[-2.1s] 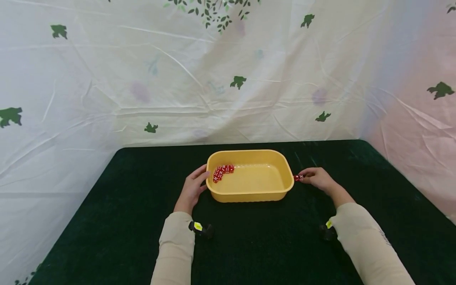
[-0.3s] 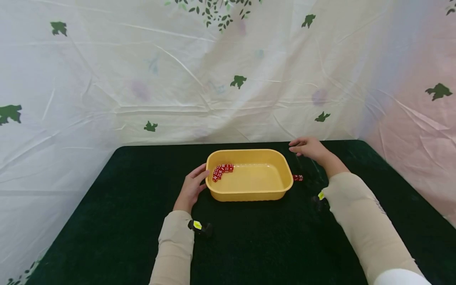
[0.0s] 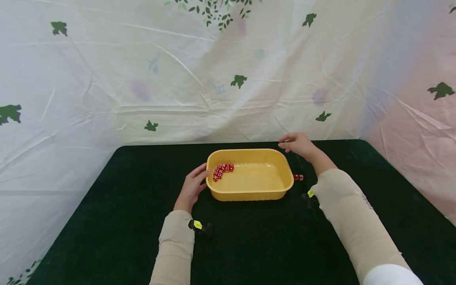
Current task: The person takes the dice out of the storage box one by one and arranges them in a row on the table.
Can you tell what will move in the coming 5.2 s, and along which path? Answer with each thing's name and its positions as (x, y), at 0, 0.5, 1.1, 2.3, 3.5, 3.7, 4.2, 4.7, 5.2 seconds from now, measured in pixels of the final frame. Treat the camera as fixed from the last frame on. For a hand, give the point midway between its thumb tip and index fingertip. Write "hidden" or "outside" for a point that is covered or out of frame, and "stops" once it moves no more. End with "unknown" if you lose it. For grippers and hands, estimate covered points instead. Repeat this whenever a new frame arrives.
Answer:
right hand: (279, 144) (264, 145) (245, 151) (219, 170) (217, 179) (217, 180) (218, 182) (219, 182) (223, 175)

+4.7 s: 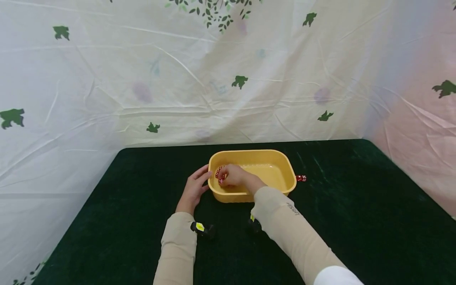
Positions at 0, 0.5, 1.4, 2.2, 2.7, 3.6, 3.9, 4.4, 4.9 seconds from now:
red die: (220, 181) (222, 178) (251, 157) (286, 151) (304, 158) (310, 174) (310, 175) stops
right hand: (220, 183) (225, 176) (251, 159) (286, 152) (304, 158) (310, 173) (309, 175) stops

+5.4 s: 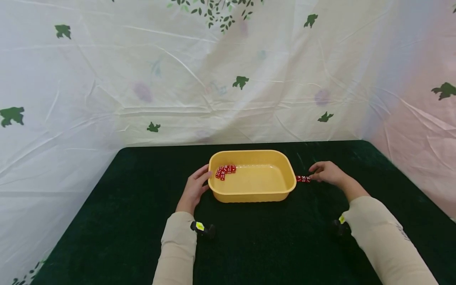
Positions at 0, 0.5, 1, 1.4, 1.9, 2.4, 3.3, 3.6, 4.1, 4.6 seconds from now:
right hand: (310, 174) (308, 162) (295, 148) (285, 143) (268, 143) (249, 151) (226, 168) (223, 173) (220, 177) (223, 179)

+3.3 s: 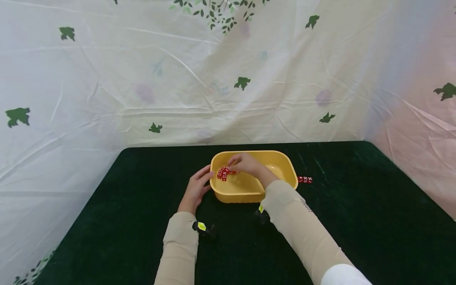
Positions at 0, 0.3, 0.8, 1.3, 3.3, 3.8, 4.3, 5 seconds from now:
red die: (224, 179) (224, 179) (225, 179) (226, 180) (253, 157) (275, 151) (296, 152) (312, 165)
right hand: (228, 168) (225, 172) (222, 177) (225, 179) (252, 158) (275, 153) (295, 154) (312, 165)

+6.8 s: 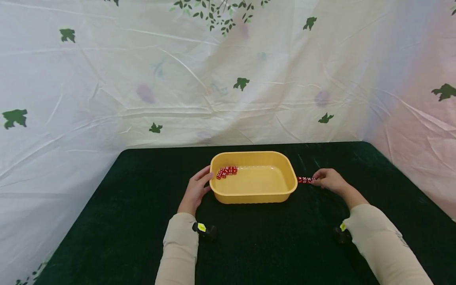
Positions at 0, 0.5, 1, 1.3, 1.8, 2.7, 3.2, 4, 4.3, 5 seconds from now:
right hand: (313, 181) (314, 174) (312, 159) (307, 148) (287, 143) (253, 149) (240, 153) (235, 165) (235, 168) (235, 170)

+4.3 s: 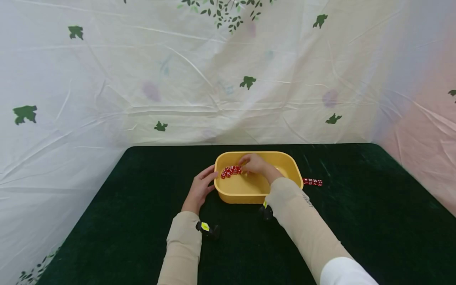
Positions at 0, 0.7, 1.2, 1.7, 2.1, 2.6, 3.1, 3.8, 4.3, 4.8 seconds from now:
red die: (239, 168) (241, 169) (241, 171) (241, 173) (243, 173) (252, 164) (263, 155) (293, 152) (310, 157) (320, 166)
right hand: (240, 167) (241, 169) (242, 172) (242, 175) (242, 173) (251, 164) (262, 155) (291, 151) (310, 157) (320, 165)

